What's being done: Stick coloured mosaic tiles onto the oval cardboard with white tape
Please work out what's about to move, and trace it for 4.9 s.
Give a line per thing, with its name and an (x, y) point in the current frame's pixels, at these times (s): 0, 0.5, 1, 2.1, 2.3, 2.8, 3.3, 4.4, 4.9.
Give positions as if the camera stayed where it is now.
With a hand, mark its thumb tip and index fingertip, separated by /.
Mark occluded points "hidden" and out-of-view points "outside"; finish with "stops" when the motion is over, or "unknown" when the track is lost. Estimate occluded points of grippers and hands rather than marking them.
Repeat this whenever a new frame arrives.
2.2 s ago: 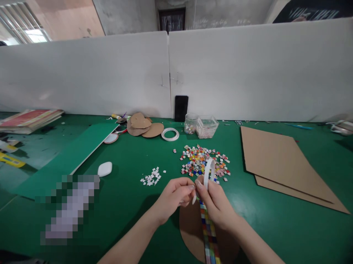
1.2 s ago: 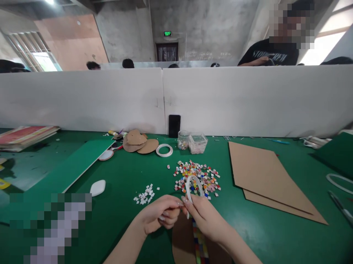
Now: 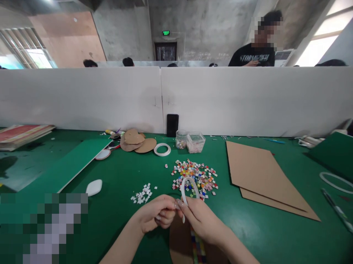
left hand: (176, 209)/(180, 216) (178, 206)/(180, 212) (180, 204)/(182, 213) (178, 203)/(179, 209) (178, 202)/(181, 209) (178, 203)/(179, 210) (177, 203)/(179, 208) (144, 189)/(145, 191) (180, 190)/(178, 203)
right hand: (180, 201)/(182, 216) (182, 198)/(183, 216) (182, 199)/(184, 217) (182, 196)/(184, 213) (182, 196)/(184, 213) (180, 199)/(184, 212) (182, 193)/(186, 212) (184, 191)/(189, 203) (177, 198)/(185, 208)

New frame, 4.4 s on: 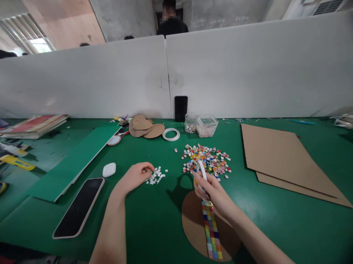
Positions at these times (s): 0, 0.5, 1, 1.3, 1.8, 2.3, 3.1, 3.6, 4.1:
white tape roll: (202, 175) (204, 175) (202, 174) (211, 170) (220, 169) (221, 169) (221, 169) (219, 170) (234, 167)
left hand: (154, 172)/(155, 174) (191, 174)/(189, 186) (190, 175)/(189, 184) (190, 176)/(188, 185) (196, 193)/(195, 200) (195, 196)/(195, 197) (190, 190)/(188, 194) (189, 190)/(189, 191) (190, 190)/(190, 192)
right hand: (195, 174)/(201, 186) (188, 181)/(197, 191) (189, 180)/(197, 189) (200, 170)/(205, 184) (210, 166)/(211, 180) (210, 166)/(210, 179) (210, 165)/(210, 179) (209, 167)/(209, 179) (222, 163)/(221, 175)

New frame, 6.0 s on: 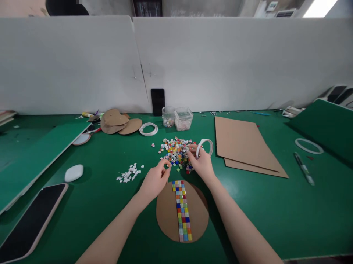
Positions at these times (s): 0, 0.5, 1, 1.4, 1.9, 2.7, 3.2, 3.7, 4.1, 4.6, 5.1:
white tape roll: (205, 150) (198, 151) (202, 149) (206, 147) (205, 148) (229, 147) (209, 148) (213, 148) stops
left hand: (170, 168)/(172, 169) (170, 169)/(173, 165) (171, 170)/(173, 165) (175, 170)/(178, 163) (172, 163)/(175, 160) (159, 157)/(159, 155) (163, 157)/(166, 154) (169, 160)/(172, 155) (167, 160)/(168, 156) (162, 152)/(163, 152) (163, 156)/(163, 151)
right hand: (189, 152)/(188, 147) (183, 160)/(181, 155) (187, 153)/(185, 148) (192, 149)/(191, 144) (190, 150)/(189, 146) (228, 139)/(221, 139) (200, 145)/(202, 156) (200, 144)/(196, 150) (200, 145)/(196, 145) stops

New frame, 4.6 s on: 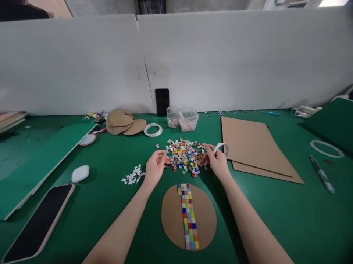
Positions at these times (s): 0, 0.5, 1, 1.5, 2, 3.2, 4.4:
left hand: (167, 154)/(168, 153) (168, 157)/(168, 153) (168, 162)/(171, 153) (164, 155)/(167, 153) (167, 158)/(168, 152) (167, 157)/(169, 146) (165, 155)/(169, 153)
right hand: (206, 147)/(203, 146) (206, 147)/(203, 147) (204, 148)/(202, 147) (205, 148)/(203, 147) (205, 148)/(202, 146) (200, 149)/(205, 139) (203, 148)/(201, 139)

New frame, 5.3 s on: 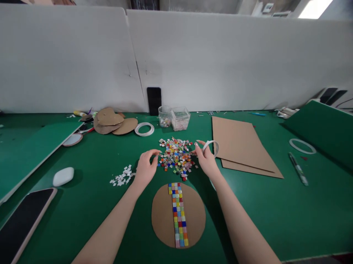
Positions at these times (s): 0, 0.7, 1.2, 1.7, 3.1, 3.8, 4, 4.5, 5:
white tape roll: (210, 150) (206, 142) (205, 141) (197, 145) (195, 145) (195, 148) (188, 149) (185, 151) (191, 149)
left hand: (157, 156)/(160, 153) (159, 157)/(162, 153) (159, 154)/(162, 150) (167, 157)/(170, 152) (178, 159)/(178, 151) (175, 155)/(175, 152) (174, 156)/(176, 161) (170, 154)/(174, 161) (169, 152)/(171, 163)
right hand: (196, 146)/(197, 142) (187, 148)/(189, 138) (185, 146)/(187, 144) (182, 145)/(183, 149) (183, 142)/(182, 151) (180, 151)/(183, 160) (175, 155)/(179, 165) (176, 153)/(179, 164) (179, 152)/(178, 154)

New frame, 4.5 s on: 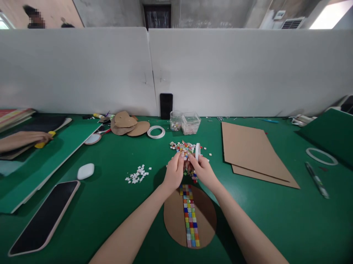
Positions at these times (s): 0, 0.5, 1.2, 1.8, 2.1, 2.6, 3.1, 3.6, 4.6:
white tape roll: (197, 153) (202, 152) (204, 152) (191, 156) (190, 156) (189, 157) (187, 159) (186, 159) (193, 154)
left hand: (182, 156)/(186, 162) (182, 154)/(183, 164) (186, 155)/(185, 166) (187, 157)/(190, 164) (186, 160)/(188, 168) (185, 159)/(185, 167) (190, 164)/(187, 171) (186, 160)/(187, 168) (189, 162)/(190, 171)
right hand: (189, 155)/(191, 166) (191, 154)/(190, 156) (199, 151)/(197, 155) (190, 153)/(193, 167) (190, 153)/(194, 168) (190, 154)/(194, 170) (188, 156)/(194, 171) (186, 155)/(193, 171) (194, 158)/(190, 167)

